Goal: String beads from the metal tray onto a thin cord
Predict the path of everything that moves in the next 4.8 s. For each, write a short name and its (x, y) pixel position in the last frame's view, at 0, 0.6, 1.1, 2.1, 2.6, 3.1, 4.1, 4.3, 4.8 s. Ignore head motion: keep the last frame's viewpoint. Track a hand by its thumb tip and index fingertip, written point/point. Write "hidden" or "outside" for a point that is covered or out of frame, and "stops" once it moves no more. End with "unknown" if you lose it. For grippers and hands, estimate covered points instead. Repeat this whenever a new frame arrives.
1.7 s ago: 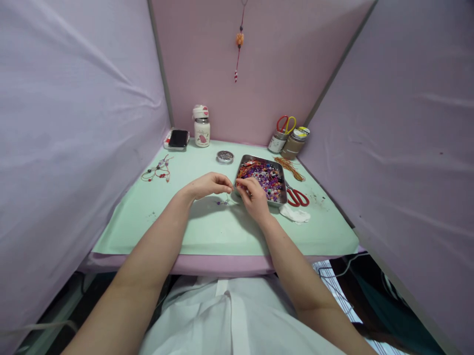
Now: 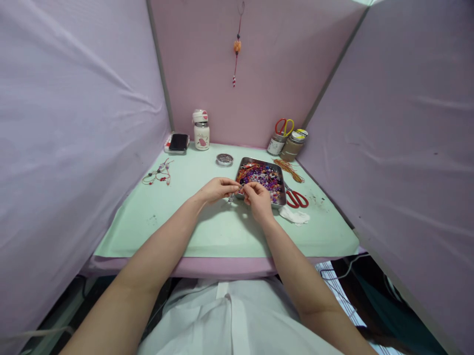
left hand: (241, 189)/(241, 187) (241, 186)/(232, 180) (243, 188)/(235, 183) (246, 194)/(244, 195) (246, 188)/(245, 187) (245, 185)/(245, 182) (247, 191)/(245, 193) (242, 195)/(244, 196) (241, 196)/(242, 199)
right hand: (244, 185)/(245, 188) (247, 185)/(246, 185) (253, 184)/(251, 184) (250, 183)/(249, 183) (246, 184)/(247, 184) (246, 183)/(247, 185) (247, 184)/(247, 187) (244, 188)/(244, 188) (241, 189)/(241, 193)

